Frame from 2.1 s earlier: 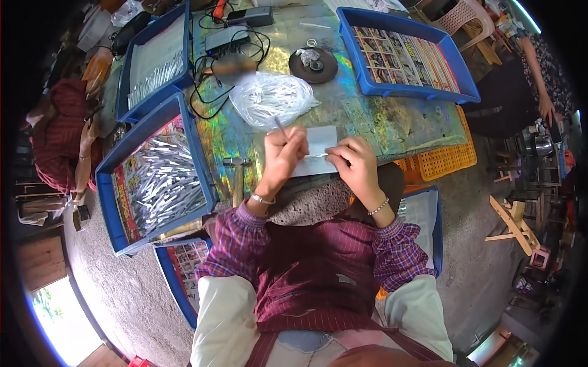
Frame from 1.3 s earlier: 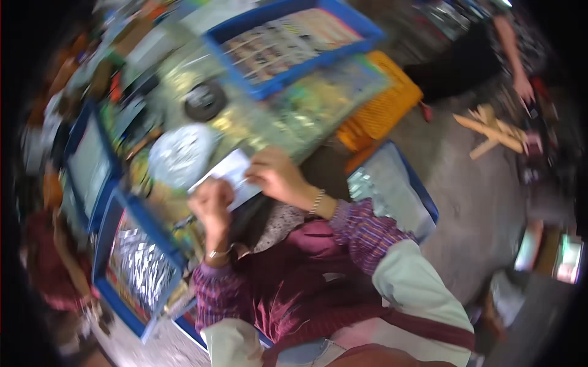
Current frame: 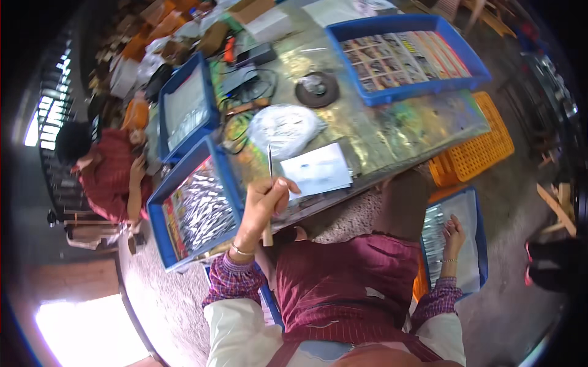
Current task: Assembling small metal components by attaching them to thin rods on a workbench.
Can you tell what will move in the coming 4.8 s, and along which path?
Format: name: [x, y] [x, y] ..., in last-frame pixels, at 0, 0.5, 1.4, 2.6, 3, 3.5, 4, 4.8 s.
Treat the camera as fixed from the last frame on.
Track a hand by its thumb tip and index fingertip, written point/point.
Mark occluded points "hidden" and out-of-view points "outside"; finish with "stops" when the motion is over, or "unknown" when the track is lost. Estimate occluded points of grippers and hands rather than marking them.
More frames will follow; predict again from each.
red-handled screwdriver: [271, 169] [227, 187] [196, 187] [304, 193] [322, 199] [330, 212] [334, 215] [274, 122]
slim silver metal tweezers: hidden hidden [222, 193] [317, 215] [326, 224] [337, 235] [341, 234] [324, 130]
left hand: [284, 179]/[293, 191] [232, 205]/[226, 191] [219, 190]/[223, 186] [314, 213]/[317, 212] [324, 225]/[325, 225] [328, 239]/[323, 238] [331, 240]/[323, 239] [278, 142]/[281, 132]
right hand: [451, 224]/[452, 216] [425, 201]/[419, 195] [356, 233]/[345, 228] [360, 228]/[351, 231] [352, 232]/[351, 225] [338, 242]/[341, 237] [338, 243]/[340, 236] [328, 135]/[330, 132]

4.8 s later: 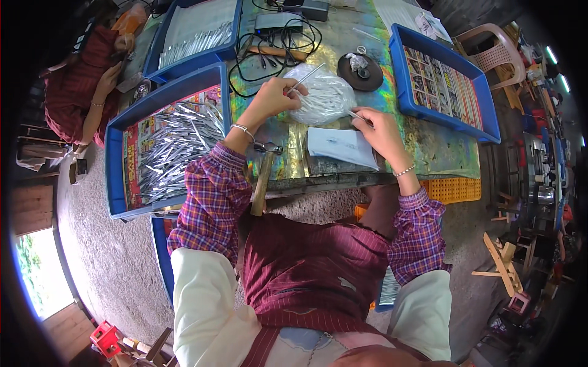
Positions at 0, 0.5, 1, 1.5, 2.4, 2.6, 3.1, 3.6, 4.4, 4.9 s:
red-handled screwdriver: [301, 81] [311, 91] [305, 87] [293, 71] [337, 168] [340, 183] [326, 185] [330, 183] [324, 191] [346, 217]
slim silver metal tweezers: [353, 114] [348, 117] [361, 117] [354, 162] [349, 199] [352, 199] [367, 199] [373, 208] [374, 215] [376, 212]
small flat metal strip: hidden hidden hidden [301, 85] [349, 204] [341, 204] [337, 195] [345, 195] [344, 202] [371, 208]
left hand: [297, 103]/[302, 94] [306, 106]/[308, 98] [304, 99]/[306, 93] [301, 92]/[301, 89] [349, 201]/[350, 196] [345, 207]/[348, 202] [330, 200]/[338, 194] [329, 199]/[332, 194] [329, 204]/[332, 197] [346, 210]/[355, 205]
right hand: [355, 120]/[356, 118] [349, 121]/[352, 119] [361, 129]/[364, 126] [346, 181]/[352, 173] [346, 212]/[338, 207] [345, 209]/[340, 210] [368, 207]/[357, 201] [384, 207]/[379, 203] [377, 212]/[364, 204] [374, 216]/[371, 203]

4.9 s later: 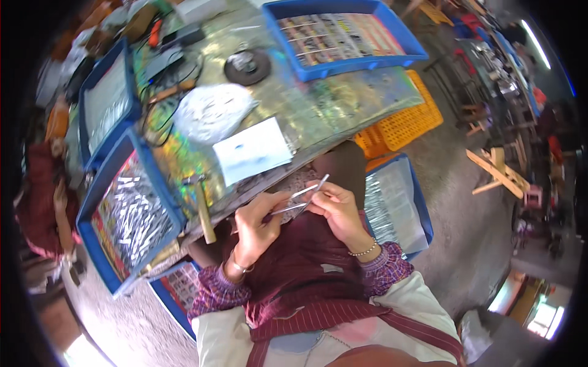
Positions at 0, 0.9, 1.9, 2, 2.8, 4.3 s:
red-handled screwdriver: [283, 210] [302, 217] [255, 176] [220, 170] [220, 150] hidden
slim silver metal tweezers: [315, 191] [317, 194] [288, 202] [286, 185] [253, 160] [286, 151]
left hand: [281, 204]/[285, 196] [289, 215]/[299, 200] [269, 191]/[272, 192] [237, 176]/[248, 188] [240, 151]/[245, 167] [265, 139]/[273, 159]
right hand: [314, 195]/[307, 185] [311, 201]/[307, 189] [296, 210]/[289, 201] [295, 193]/[289, 183] [265, 165]/[261, 160] [281, 160]/[284, 155]

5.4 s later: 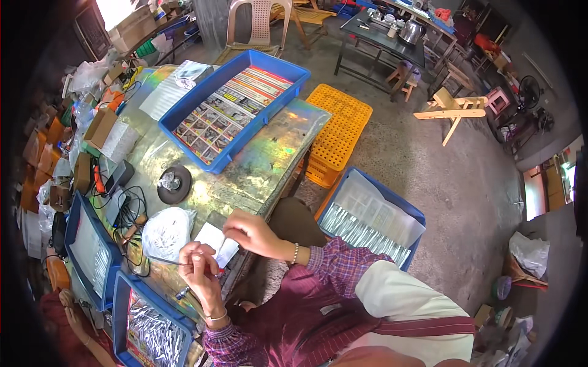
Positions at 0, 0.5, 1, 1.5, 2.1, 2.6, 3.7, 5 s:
red-handled screwdriver: [173, 262] [186, 269] [206, 269] [232, 259] [163, 290] [152, 304] [167, 240] [168, 234]
slim silver metal tweezers: [221, 244] [352, 206] [354, 228] hidden hidden hidden hidden hidden
left hand: [193, 252]/[201, 248] [221, 268]/[214, 268] [241, 272]/[235, 272] [256, 272]/[258, 269] [186, 304]/[186, 297] [158, 315]/[155, 312] [173, 254]/[169, 247] [171, 247]/[167, 244]
right hand: [228, 236]/[229, 232] [362, 193]/[359, 194] [363, 219]/[361, 219] [362, 217]/[360, 213] [366, 205]/[364, 201] [315, 216]/[309, 210] [231, 253]/[236, 259] [234, 262]/[223, 251]

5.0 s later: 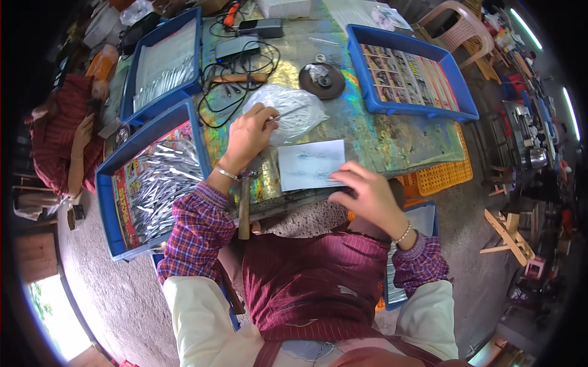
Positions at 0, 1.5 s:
red-handled screwdriver: [287, 112] [330, 215]
left hand: [276, 125]/[276, 118] [323, 216]/[333, 205]
right hand: [337, 192]/[338, 175] [357, 213]/[351, 206]

